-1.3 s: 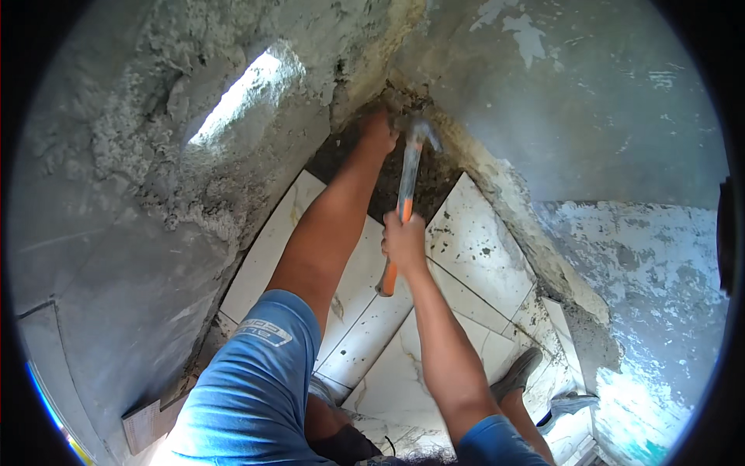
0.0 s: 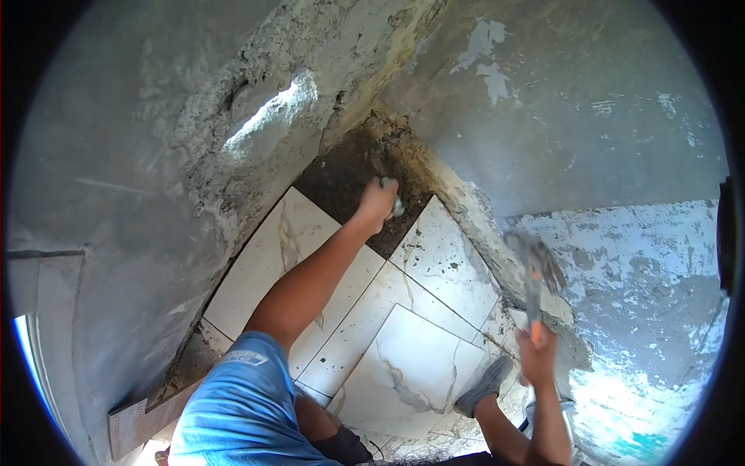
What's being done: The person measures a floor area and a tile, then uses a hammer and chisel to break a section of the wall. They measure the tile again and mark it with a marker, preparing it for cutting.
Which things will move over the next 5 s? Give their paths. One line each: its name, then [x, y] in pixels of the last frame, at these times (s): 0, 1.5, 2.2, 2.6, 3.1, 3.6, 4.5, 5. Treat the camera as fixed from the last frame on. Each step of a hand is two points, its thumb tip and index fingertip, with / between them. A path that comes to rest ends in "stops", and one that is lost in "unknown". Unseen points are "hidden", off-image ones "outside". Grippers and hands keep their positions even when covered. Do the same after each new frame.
claw hammer with orange handle: [534, 303] [384, 210] [477, 270] [344, 345] outside outside outside [354, 464]
chisel with green grip: [389, 190] [363, 153] [360, 210] [289, 359] [314, 464] outside hidden hidden
left hand: [395, 182]/[392, 187] [355, 128]/[362, 133] [365, 211]/[363, 216] [300, 356]/[287, 339] [318, 458]/[297, 444] outside outside [356, 457]/[349, 465]
right hand: [519, 333]/[525, 342] [376, 227]/[379, 231] [462, 298]/[465, 298] [377, 369]/[375, 354] outside/[354, 451] [410, 376]/[392, 358] [376, 317]/[361, 290] [454, 301]/[442, 276]

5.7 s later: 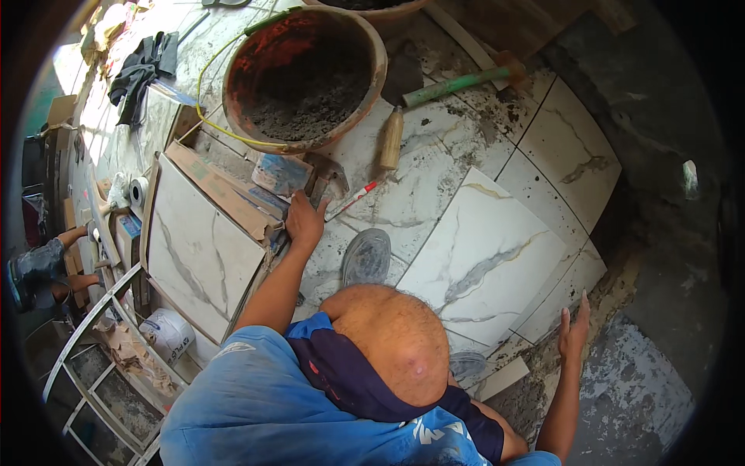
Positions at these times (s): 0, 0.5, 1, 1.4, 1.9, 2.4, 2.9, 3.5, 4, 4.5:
yellow tape measure with dark case: hidden [287, 296] [343, 282] [434, 255] [565, 368] [504, 417] [483, 385] [512, 353] [510, 355] [514, 347]
left hand: [327, 201]/[303, 194] [344, 282]/[333, 257] [294, 288]/[281, 262] [420, 250]/[425, 214] [555, 343]/[558, 324] [629, 256]/[623, 250] [584, 264]/[586, 233] [524, 205]/[551, 182] [511, 201]/[537, 177] [509, 198]/[534, 174]
right hand: [566, 309]/[584, 293] [558, 309]/[571, 292] [540, 286]/[553, 268] [513, 325]/[537, 280] [537, 343]/[559, 330] [458, 383]/[462, 374] [477, 368]/[475, 367] [514, 330]/[512, 330] stops

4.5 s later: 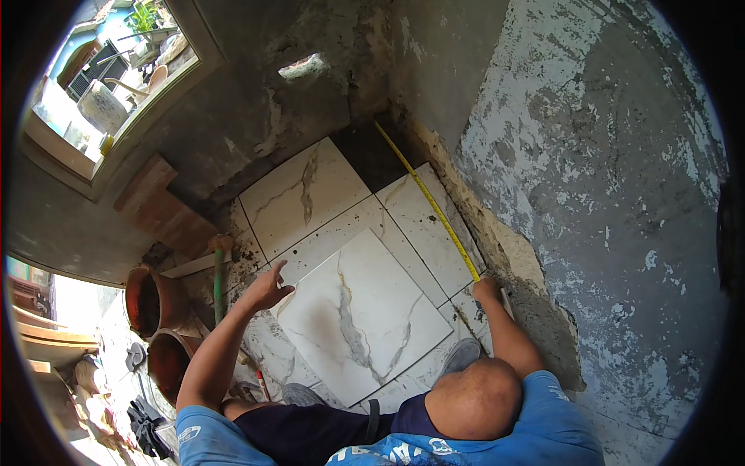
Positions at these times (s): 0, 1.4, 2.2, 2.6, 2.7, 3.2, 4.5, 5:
yellow tape measure with dark case: [483, 295] [489, 287] [499, 295] [496, 294] [493, 290] [493, 300] [480, 279] [472, 263]
right hand: [478, 284]/[479, 281] [485, 276]/[485, 273] [490, 283]/[492, 280] [489, 279]/[490, 276] [487, 276]/[488, 274] [480, 285]/[481, 283] [473, 274]/[471, 258] [468, 258]/[463, 245]

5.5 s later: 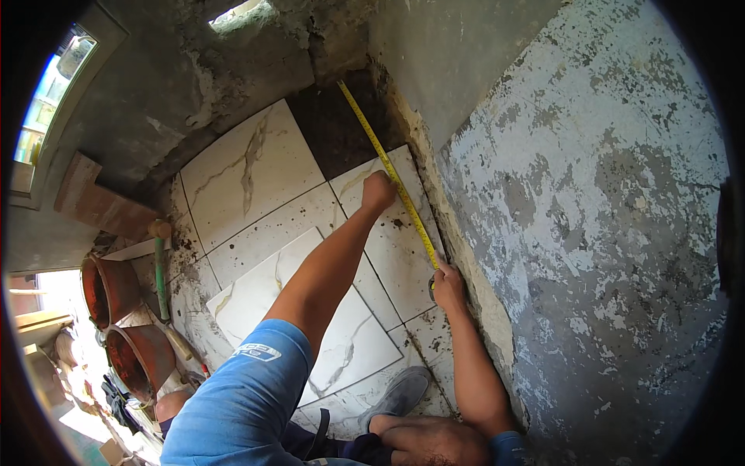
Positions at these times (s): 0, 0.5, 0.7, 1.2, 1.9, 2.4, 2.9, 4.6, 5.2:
left hand: [396, 185]/[389, 185] [332, 248]/[325, 240] [291, 268]/[285, 260] [295, 282]/[288, 273] [353, 281]/[350, 265] [393, 231]/[395, 200] [403, 231]/[401, 193] unknown

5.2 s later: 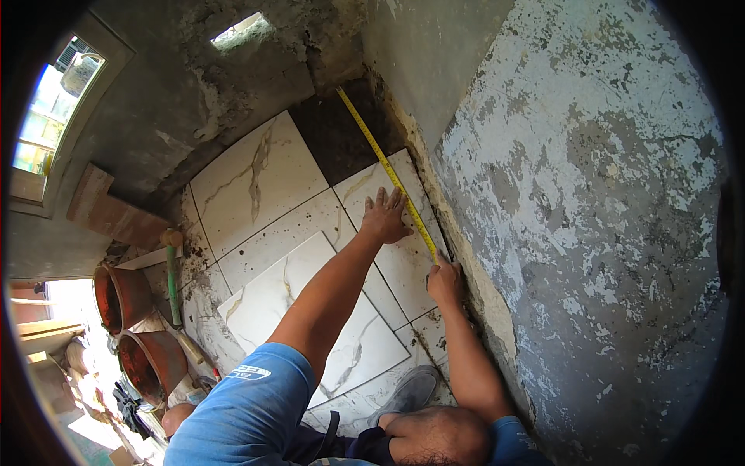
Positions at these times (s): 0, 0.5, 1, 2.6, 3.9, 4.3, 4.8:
yellow tape measure with dark case: [435, 280] [435, 279] [436, 280] [437, 281] [403, 333] [316, 348] [253, 352]
right hand: [437, 266]/[438, 250] [436, 267]/[438, 251] [435, 267]/[438, 251] [436, 267]/[438, 252] [402, 318]/[400, 295] [316, 327]/[307, 298] [237, 337]/[248, 322]

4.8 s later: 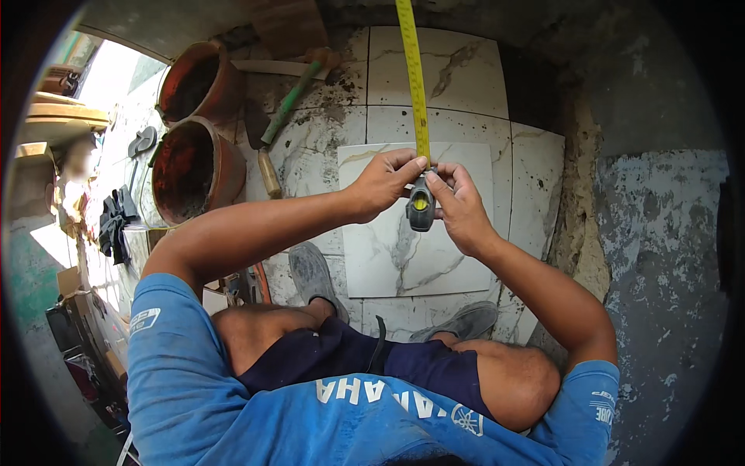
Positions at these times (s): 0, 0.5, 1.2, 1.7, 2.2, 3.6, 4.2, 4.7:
yellow tape measure with dark case: [421, 204] [335, 276] [338, 254] [348, 170] [423, 214] [298, 186] stops
white marble-patterned tile: [414, 221] [414, 221] [412, 217] [415, 190] [409, 180] stops
left hand: [425, 160]/[435, 168] [329, 237]/[340, 249] [329, 217]/[334, 230] [359, 134]/[350, 146] [415, 169]/[424, 168] [302, 170]/[301, 175] [300, 175]/[295, 172] [304, 174]/[296, 170]
right hand: [427, 178]/[428, 173] [487, 188]/[503, 179] [472, 257]/[488, 252] [427, 275]/[437, 271] [434, 192]/[421, 180] [429, 98]/[412, 95] [443, 87]/[429, 82] [445, 97]/[430, 76]

